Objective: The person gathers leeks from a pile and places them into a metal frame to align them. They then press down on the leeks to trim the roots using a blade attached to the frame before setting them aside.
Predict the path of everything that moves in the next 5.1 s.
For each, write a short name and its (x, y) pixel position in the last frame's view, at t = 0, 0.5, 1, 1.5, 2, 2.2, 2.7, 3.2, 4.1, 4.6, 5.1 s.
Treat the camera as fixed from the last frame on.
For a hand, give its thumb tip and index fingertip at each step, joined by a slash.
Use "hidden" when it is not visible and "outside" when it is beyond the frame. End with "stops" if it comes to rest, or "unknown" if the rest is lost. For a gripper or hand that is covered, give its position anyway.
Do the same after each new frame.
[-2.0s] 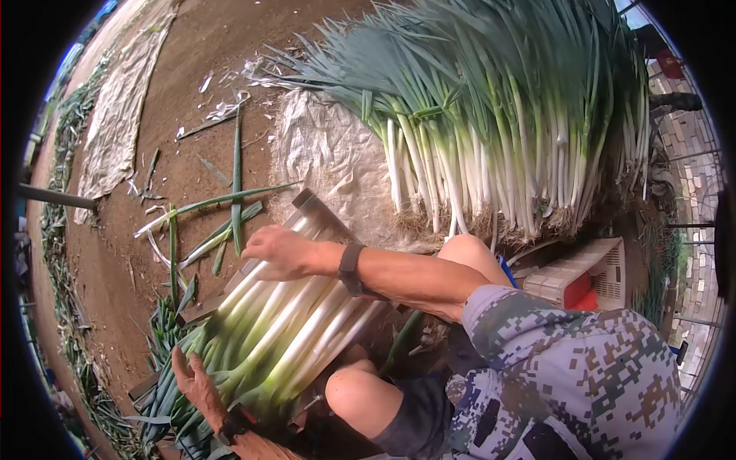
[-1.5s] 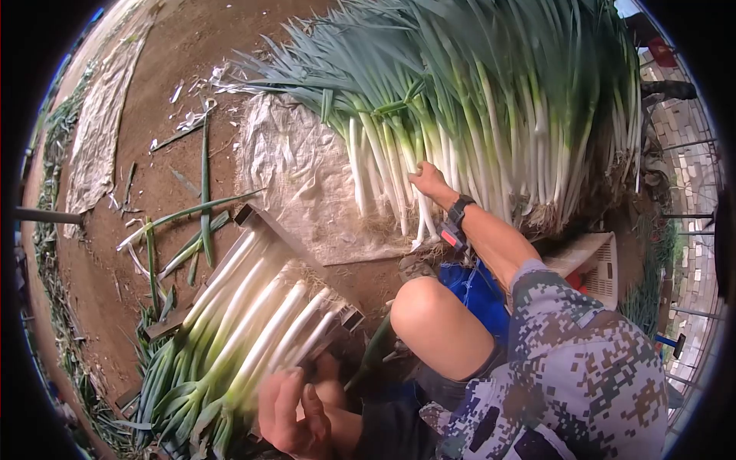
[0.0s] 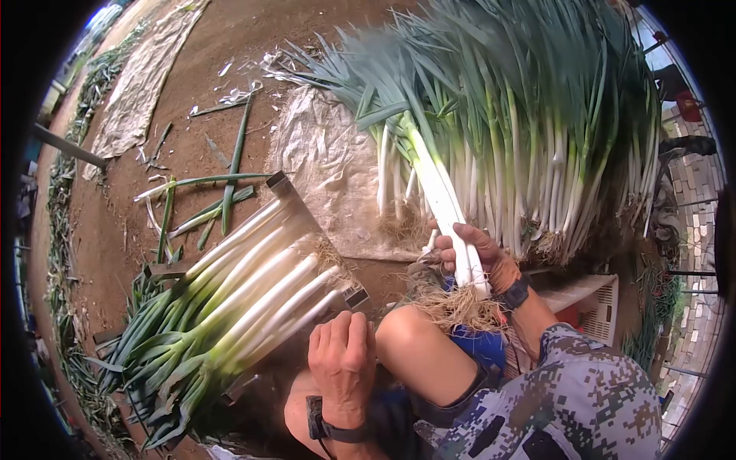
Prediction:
bunch of leeks: (423, 155) (492, 282) (479, 373) outside (194, 374) (185, 379) (197, 369) (197, 365) (172, 383) (200, 380) (214, 369)
left hand: (365, 326)/(359, 320) (416, 372)/(403, 358) (494, 329)/(495, 312) outside (214, 413)/(198, 408) (217, 403)/(197, 393) (212, 401)/(197, 391) (198, 384)/(204, 391) (173, 388)/(154, 385) (201, 396)/(190, 394) (195, 377)/(198, 390)
right hand: (457, 225)/(433, 225) (510, 333)/(494, 326) (530, 453)/(522, 417) (410, 404)/(365, 372) (281, 298)/(273, 284) (255, 290)/(245, 277) (258, 356)/(242, 353) (276, 340)/(261, 332) (214, 323)/(213, 306) (249, 337)/(260, 330) (261, 334)/(264, 332)

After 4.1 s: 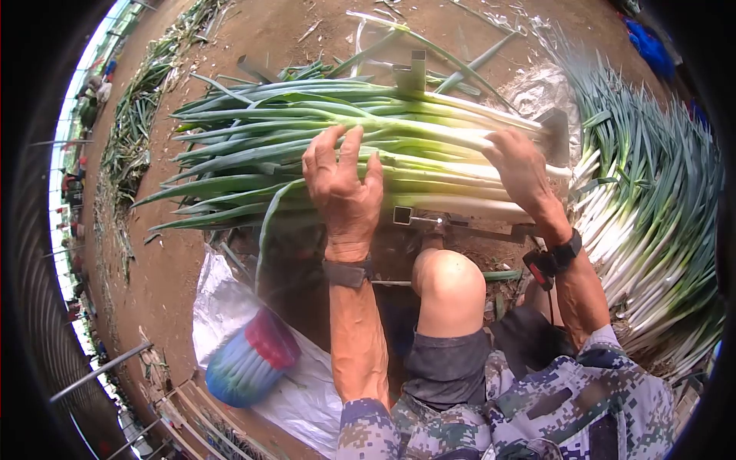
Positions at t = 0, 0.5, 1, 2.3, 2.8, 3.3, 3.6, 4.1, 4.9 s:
bunch of leeks: (374, 149) (380, 178) (400, 182) (394, 177) stops
bunch of leeks: hidden hidden (591, 158) (591, 158) (591, 158) (592, 164) (599, 166) (612, 230) (613, 300)
left hand: (367, 155)/(359, 131) (377, 191)/(366, 179) (372, 172)/(368, 185) (337, 171)/(331, 171) unknown
right hand: (485, 148)/(490, 138) (470, 187)/(476, 191) (482, 195)/(483, 196) (592, 191)/(590, 194) unknown

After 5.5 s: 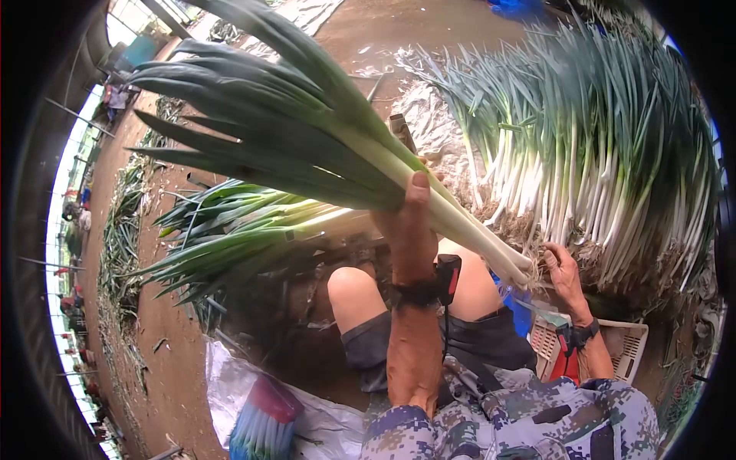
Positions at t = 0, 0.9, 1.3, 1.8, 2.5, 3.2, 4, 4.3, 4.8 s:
bunch of leeks: (362, 144) (294, 162) (278, 171) (261, 187) (268, 175) (282, 178) (299, 176) stops
left hand: (420, 177)/(400, 158) (294, 164)/(300, 171) (292, 154)/(285, 146) (291, 162)/(283, 178) (278, 191)/(263, 174) (278, 166)/(271, 155) (283, 173)/(273, 160) (286, 172)/(272, 159) (294, 167)/(282, 155)
right hand: (545, 253)/(546, 246) (348, 160)/(351, 142) (346, 170)/(355, 153) (360, 175)/(354, 156) (342, 148)/(349, 140) (349, 147)/(350, 139) (348, 142)/(350, 136) (344, 145)/(345, 130) (346, 176)/(345, 162)

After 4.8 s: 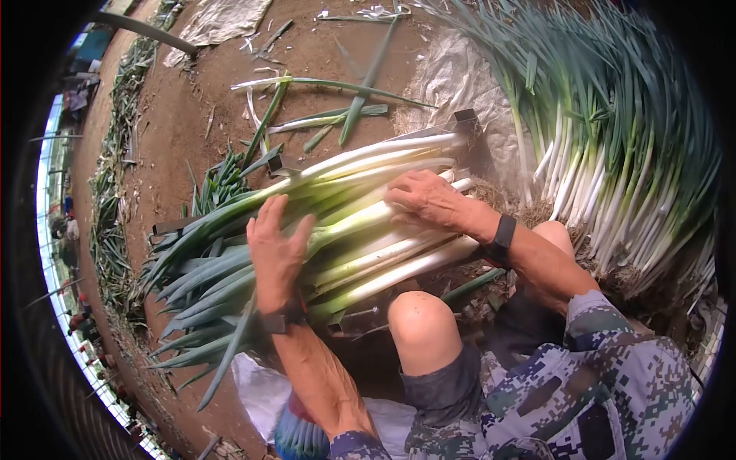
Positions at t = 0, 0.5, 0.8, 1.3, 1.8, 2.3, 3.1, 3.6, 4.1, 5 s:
bunch of leeks: (316, 224) (299, 216) (296, 202) (286, 216) (303, 191) (284, 194) hidden hidden hidden hidden
left hand: (312, 222)/(285, 198) (275, 253)/(270, 224) (315, 254)/(286, 227) (275, 228)/(256, 209) (289, 197)/(263, 182) (296, 190)/(265, 179) (296, 184)/(260, 170) (289, 210)/(253, 202) (307, 277)/(269, 272) (493, 308)/(502, 301)
right hand: (395, 221)/(391, 198) (386, 193)/(399, 175) (378, 185)/(386, 167) (383, 191)/(384, 170) (370, 149)/(380, 150) (381, 161)/(375, 142) (415, 138)/(415, 125) (412, 134)/(417, 120) (406, 140)/(395, 117) (547, 203)/(551, 197)

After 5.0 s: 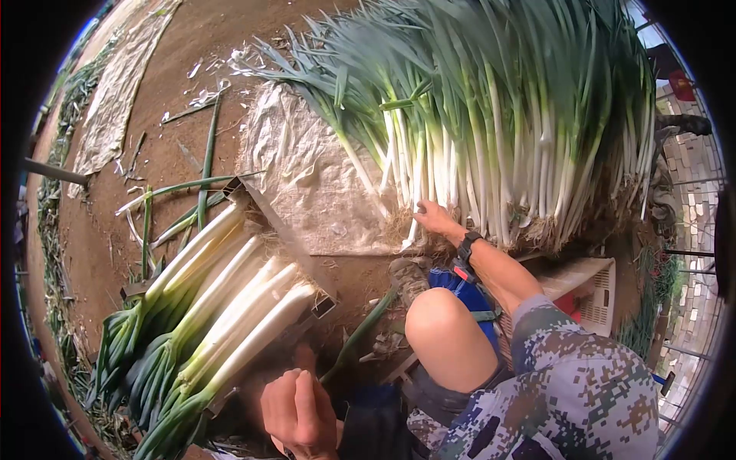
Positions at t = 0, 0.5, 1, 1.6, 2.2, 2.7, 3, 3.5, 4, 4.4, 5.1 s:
bunch of leeks: (397, 129) (397, 129) (395, 113) (382, 108) (370, 96) (358, 84) hidden (208, 367) (219, 372) (208, 385) (185, 344)
left hand: (306, 380)/(304, 373) (276, 310)/(272, 303) (278, 284)/(275, 279) (288, 295)/(281, 288) (304, 340)/(290, 333) (337, 357)/(326, 355) (310, 387)/(293, 386) (196, 435)/(182, 431) (169, 281)/(161, 280) (132, 293)/(126, 288) (179, 397)/(154, 386)
right hand: (413, 212)/(419, 203) (382, 152)/(404, 138) (385, 151)/(402, 138) (366, 144)/(368, 145) (408, 150)/(376, 160) outside/(337, 445) unknown

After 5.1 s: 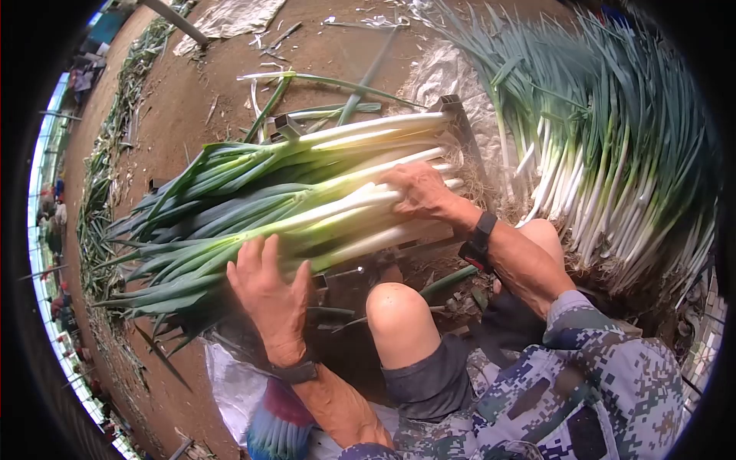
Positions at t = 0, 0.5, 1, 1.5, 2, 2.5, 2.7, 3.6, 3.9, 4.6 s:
bunch of leeks: (301, 221) (311, 191) (301, 213) stops
single slender leek: (501, 124) (501, 124) (501, 124) (501, 124) (501, 124) (501, 124) (501, 124) (499, 114) (500, 85) (366, 70)
left hand: (293, 265)/(269, 240) (264, 228)/(248, 207) (292, 231)/(276, 214) (295, 231)/(280, 208) (301, 218)/(282, 199) (300, 217)/(279, 205) stops
right hand: (396, 204)/(381, 180) (416, 182)/(409, 154) (405, 169)/(411, 165) (385, 186)/(383, 155) (375, 198)/(374, 160) (374, 198)/(374, 161) (409, 183)/(408, 146) (507, 183)/(512, 172) (524, 130)/(514, 135) (444, 259)/(425, 202)

